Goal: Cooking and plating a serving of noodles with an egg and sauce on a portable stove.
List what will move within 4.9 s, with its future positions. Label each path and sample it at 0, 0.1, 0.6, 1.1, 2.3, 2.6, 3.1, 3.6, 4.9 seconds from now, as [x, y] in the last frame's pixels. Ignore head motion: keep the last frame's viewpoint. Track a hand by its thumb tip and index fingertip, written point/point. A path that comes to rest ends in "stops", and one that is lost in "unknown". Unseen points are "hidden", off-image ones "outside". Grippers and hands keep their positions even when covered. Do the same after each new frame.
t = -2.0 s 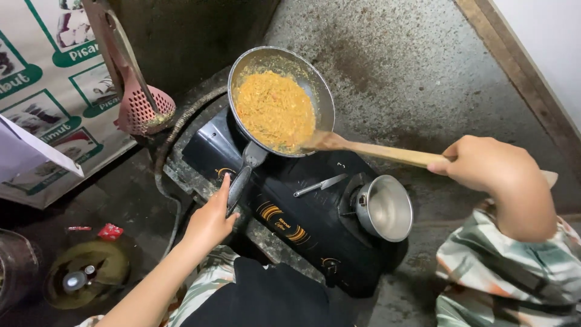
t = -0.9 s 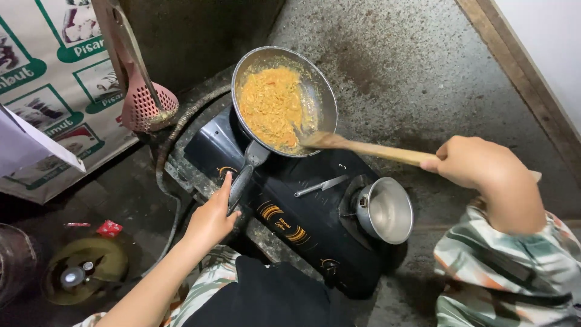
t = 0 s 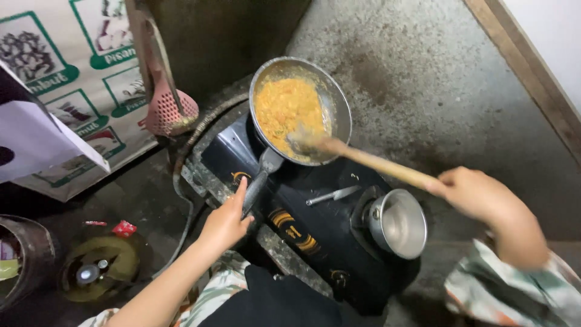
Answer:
long wooden spatula: [402, 173] [394, 184] [355, 159] [368, 175] [357, 178] [346, 154] [432, 173] [420, 165] [360, 189]
right hand: [422, 185]/[437, 202] [417, 195]/[426, 206] [377, 191]/[376, 204] [380, 187]/[383, 197] [368, 187]/[373, 192] [361, 172]/[366, 177] [452, 184]/[453, 182] [438, 174]/[440, 177] [381, 205]/[382, 210]

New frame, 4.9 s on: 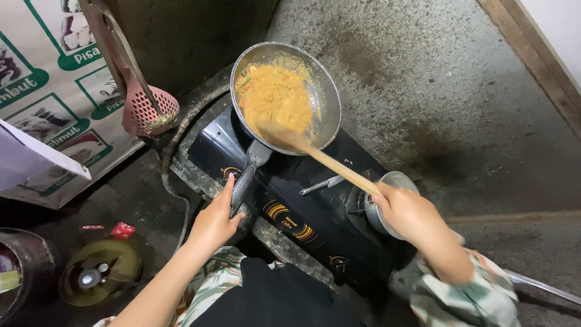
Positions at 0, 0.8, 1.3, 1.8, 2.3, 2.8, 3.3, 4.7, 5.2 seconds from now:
long wooden spatula: [352, 176] [334, 144] [334, 150] [341, 158] [329, 136] [340, 132] [334, 137] [350, 132] [349, 136]
right hand: [373, 191]/[375, 195] [355, 164]/[363, 168] [354, 164]/[359, 169] [365, 172]/[370, 172] [353, 160]/[355, 157] [362, 150]/[366, 161] [355, 155]/[365, 160] [366, 148]/[374, 157] [365, 156]/[372, 158]

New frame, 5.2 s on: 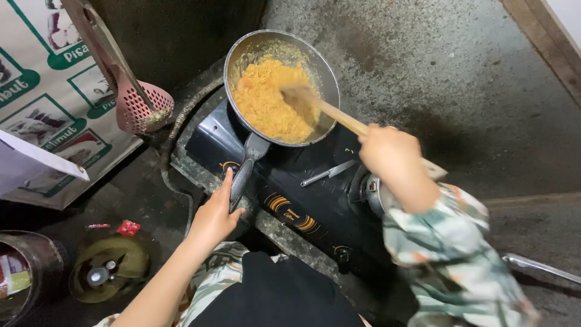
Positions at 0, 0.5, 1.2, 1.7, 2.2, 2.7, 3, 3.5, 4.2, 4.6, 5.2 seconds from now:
long wooden spatula: [350, 124] [417, 145] [373, 119] [372, 94] [364, 128] [404, 151] [321, 141] [346, 138] [336, 126] [371, 153] [378, 157]
right hand: [368, 144]/[375, 146] [432, 152]/[432, 146] [395, 131]/[399, 136] [394, 115]/[397, 99] [388, 142]/[387, 142] [424, 160]/[425, 164] [347, 163]/[345, 159] [367, 170]/[365, 170] [348, 147]/[349, 147] [393, 170]/[394, 165] [388, 176]/[400, 169]

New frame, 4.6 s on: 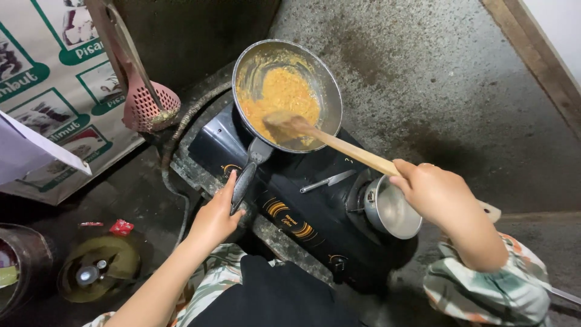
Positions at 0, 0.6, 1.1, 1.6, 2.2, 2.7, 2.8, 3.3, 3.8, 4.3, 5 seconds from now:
long wooden spatula: [370, 160] [377, 165] [349, 146] [423, 140] [416, 118] [402, 97] [384, 85] [406, 122] [425, 134] [353, 132] [334, 145]
right hand: [391, 178]/[392, 173] [386, 183]/[398, 177] [364, 165]/[375, 161] [449, 153]/[452, 132] [434, 126]/[431, 114] [418, 108]/[416, 96] [407, 98]/[400, 82] [428, 130]/[422, 120] [442, 143]/[435, 135] [383, 155]/[380, 150] [358, 173]/[355, 169]

